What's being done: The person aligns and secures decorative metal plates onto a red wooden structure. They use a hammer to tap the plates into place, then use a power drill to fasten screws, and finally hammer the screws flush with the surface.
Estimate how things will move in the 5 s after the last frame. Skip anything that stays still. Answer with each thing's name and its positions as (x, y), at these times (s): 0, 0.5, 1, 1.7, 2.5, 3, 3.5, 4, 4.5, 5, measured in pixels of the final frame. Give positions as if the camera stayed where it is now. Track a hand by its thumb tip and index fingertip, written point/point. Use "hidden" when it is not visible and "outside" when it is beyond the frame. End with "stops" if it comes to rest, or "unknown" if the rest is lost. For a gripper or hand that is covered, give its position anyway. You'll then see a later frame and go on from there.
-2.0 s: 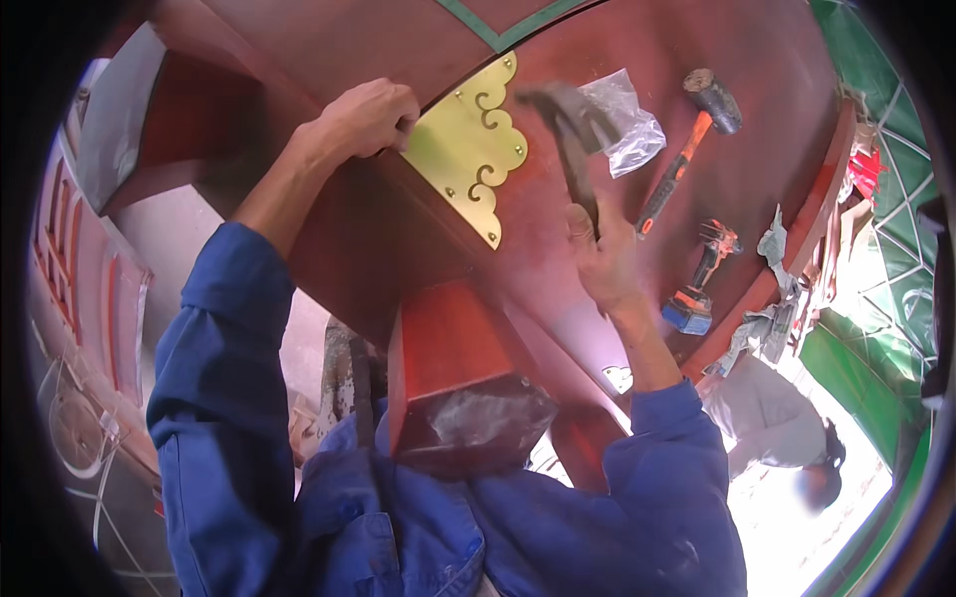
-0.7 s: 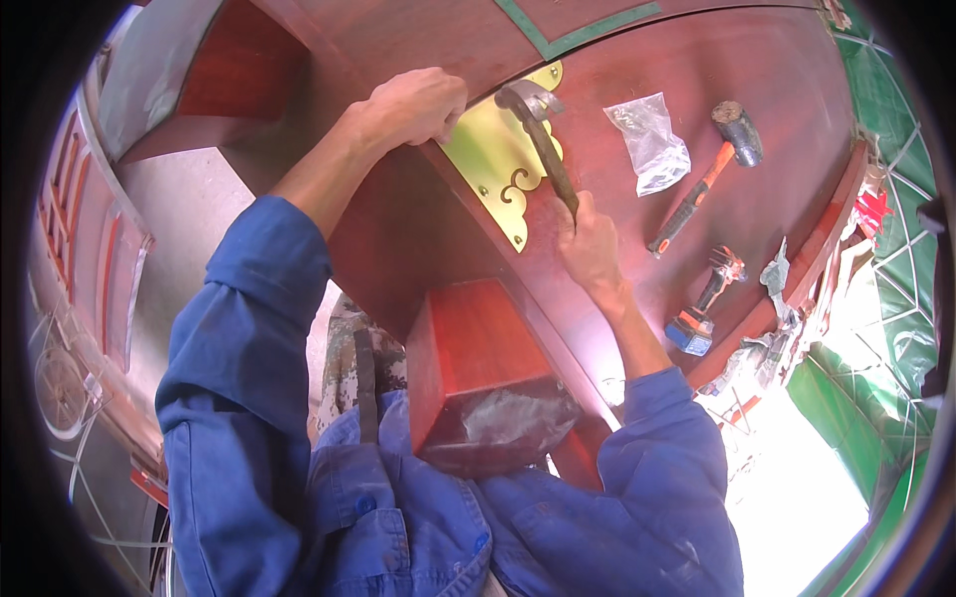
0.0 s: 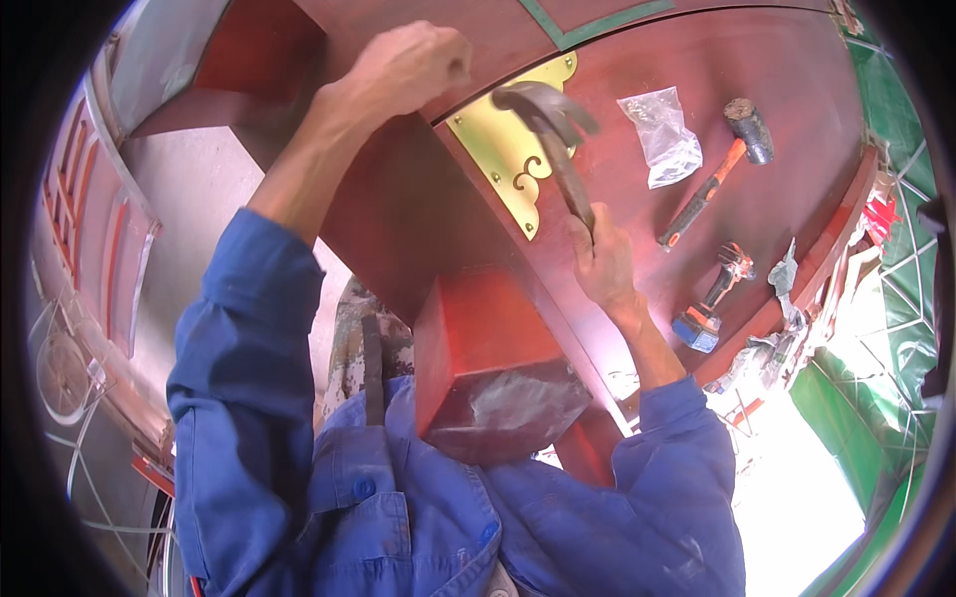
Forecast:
claw hammer with wooden handle: (560, 157) (551, 160) (528, 159) (523, 176) (637, 271) (611, 270) (611, 274) (629, 262) stops
green L-shaped metal square ruler: (533, 9) (533, 9) (533, 9) (533, 9) (533, 9) (524, 7) outside outside outside (392, 59)
left hand: (448, 75)/(446, 71) (403, 71)/(409, 55) (407, 72)/(412, 53) (407, 76)/(415, 58) (438, 78)/(438, 62) outside outside outside unknown
right hand: (568, 220)/(579, 221) (556, 227)/(565, 224) (548, 210)/(566, 211) (540, 221)/(554, 220) (639, 305)/(657, 312) (611, 293)/(627, 297) (614, 297)/(631, 293) (700, 225)/(711, 217) (660, 79)/(673, 59) (500, 217)/(502, 213)

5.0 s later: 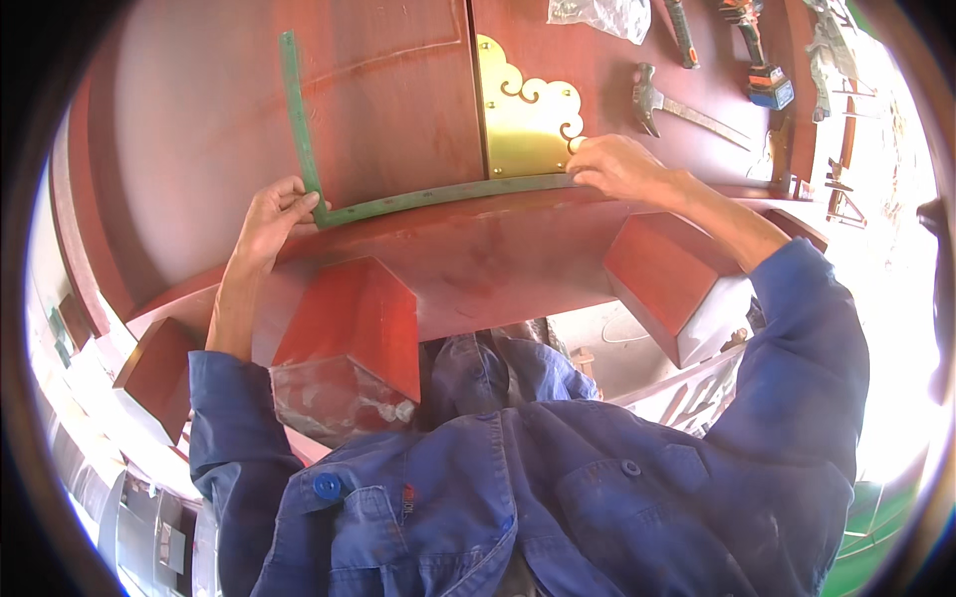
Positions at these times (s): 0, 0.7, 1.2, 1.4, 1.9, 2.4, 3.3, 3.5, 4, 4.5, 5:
green L-shaped metal square ruler: (400, 201) (424, 200) (430, 197) (429, 197) (420, 199) (420, 200) (432, 197) (433, 199) (410, 198) (413, 200) (420, 200)
left hand: (316, 193)/(316, 203) (311, 201)/(297, 219) (328, 203)/(298, 227) (330, 202)/(300, 228) (326, 205)/(298, 230) (320, 214)/(292, 235) (316, 208)/(292, 232) (319, 207)/(293, 231) (330, 201)/(302, 226) (338, 197)/(312, 221) (335, 200)/(312, 223)
right hand: (579, 181)/(576, 174) (620, 186)/(644, 186) (621, 180)/(639, 176) (625, 180)/(643, 172) (626, 184)/(645, 176) (620, 186)/(638, 177) (617, 182)/(634, 175) (617, 183)/(634, 176) (623, 175)/(639, 169) stops

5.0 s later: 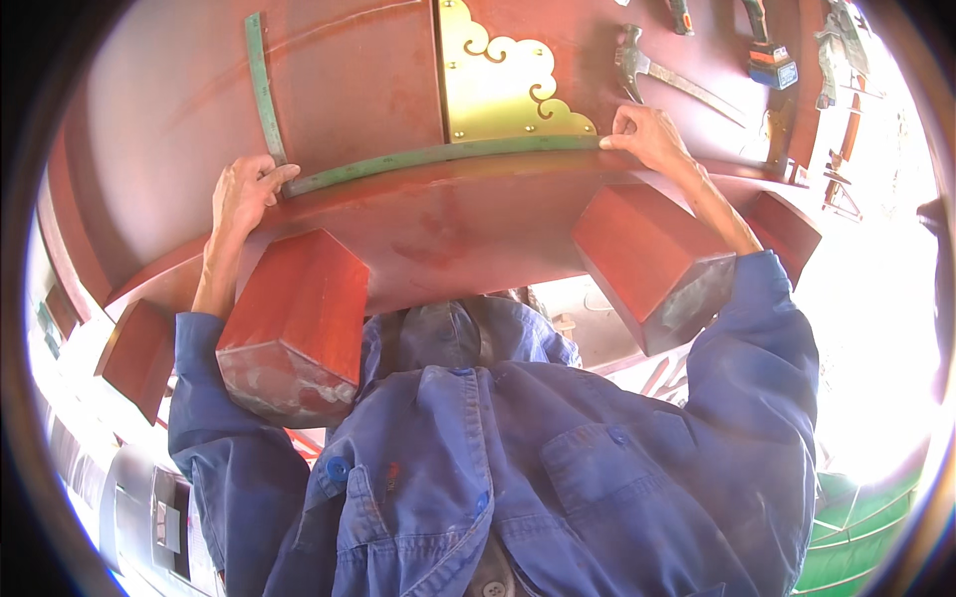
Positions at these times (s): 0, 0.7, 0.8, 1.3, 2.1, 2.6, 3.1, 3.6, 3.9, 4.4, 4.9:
green L-shaped metal square ruler: (378, 164) (383, 161) (383, 162) (378, 163) (377, 161) (376, 165) (400, 157) stops
left hand: (296, 167)/(273, 193) (291, 164)/(270, 190) (291, 164)/(271, 190) (296, 164)/(272, 189) (299, 164)/(273, 189) (293, 165)/(271, 191) (184, 181)/(183, 207) (229, 244)/(235, 242) (393, 324)/(380, 301) (612, 321)/(584, 297) (751, 257)/(730, 230)
right hand: (606, 144)/(623, 138) (602, 142)/(618, 137) (603, 141)/(619, 136) (606, 141)/(623, 135) (608, 140)/(626, 135) (606, 143)/(622, 138) (651, 51)/(656, 65) (767, 98)/(761, 99) (819, 194)/(812, 191) (844, 164)/(840, 170) (818, 31)/(819, 24)

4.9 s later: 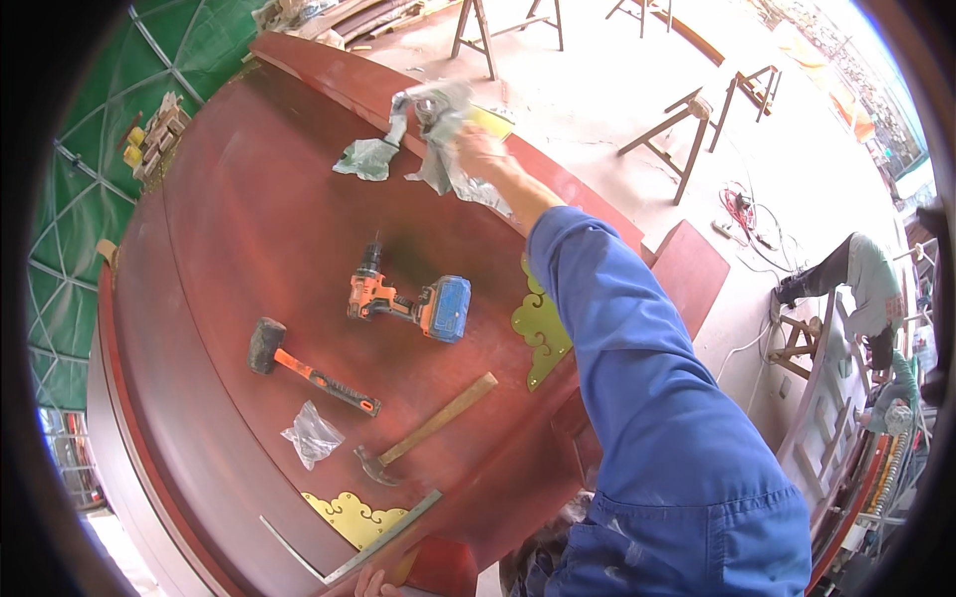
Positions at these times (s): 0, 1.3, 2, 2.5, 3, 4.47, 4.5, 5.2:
brass decorative corner plate: (490, 124) (499, 96) (241, 557) outside (256, 569) (278, 555) (279, 554) (294, 538)
crumpled gray-green wrapping sheet: (435, 131) (400, 205) stops
left hand: (387, 584)/(382, 573) (425, 562)/(405, 552) (317, 577)/(249, 572) outside (246, 565)/(258, 562) (275, 552)/(285, 544) (277, 553)/(286, 544) (291, 560)/(297, 553)
right hand: (462, 153)/(455, 142) (484, 97)/(506, 61) (234, 469)/(223, 501) (254, 577)/(271, 560) (308, 550)/(306, 538) (263, 530)/(262, 512) (262, 524)/(261, 506) (303, 503)/(300, 488)

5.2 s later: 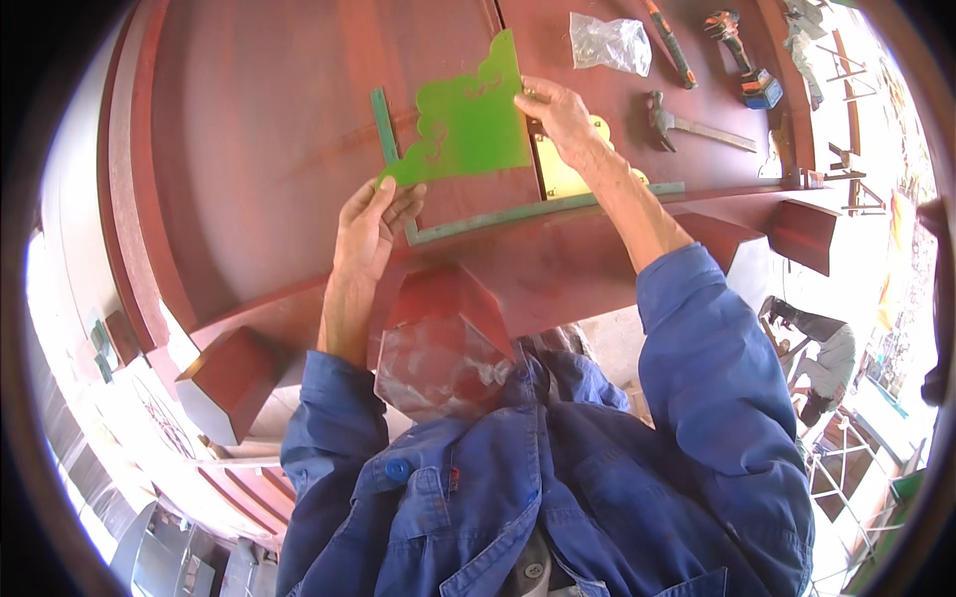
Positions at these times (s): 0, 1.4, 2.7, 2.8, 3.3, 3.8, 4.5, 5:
brass decorative corner plate: (474, 127) (471, 75) (436, 135) (436, 135) (444, 127) (440, 124) (446, 125) (475, 148)
left hand: (390, 175)/(408, 169) (378, 139)/(401, 138) (384, 99)/(395, 99) (386, 97)/(397, 98) (390, 94)/(400, 93) (394, 81)/(405, 83) (386, 109)/(397, 101) (391, 186)/(396, 189)
right hand: (513, 94)/(507, 79) (523, 40)/(510, 32) (477, 167)/(472, 155) (478, 167)/(473, 156) (481, 164)/(475, 155) (534, 158)/(529, 152) (501, 140)/(491, 141) (511, 117)/(508, 111)

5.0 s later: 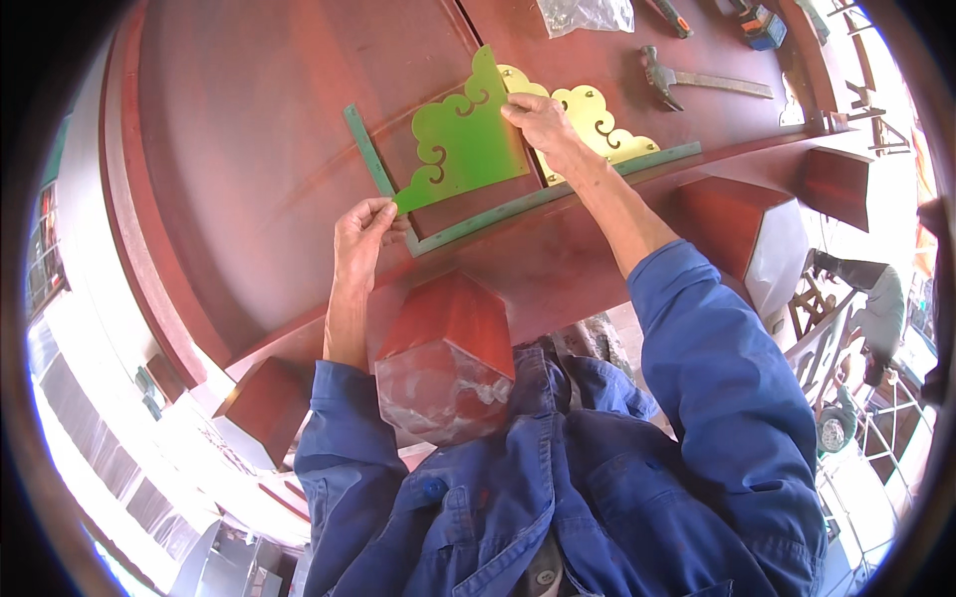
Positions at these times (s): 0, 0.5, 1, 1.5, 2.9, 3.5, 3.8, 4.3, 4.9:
brass decorative corner plate: (468, 146) (466, 160) (476, 165) (472, 159) (486, 161) (487, 161) (490, 164) stops
left hand: (387, 202)/(395, 203) (410, 234)/(408, 236) (414, 239)/(408, 230) (412, 236)/(404, 229) (423, 233)/(412, 224) (405, 215)/(386, 230) (409, 199)/(392, 217) (420, 209)/(398, 211) (442, 227)/(424, 213)
right hand: (499, 107)/(497, 101) (493, 123)/(495, 114) (495, 121)/(501, 119) (491, 124)/(503, 120) (515, 124)/(531, 125) stops

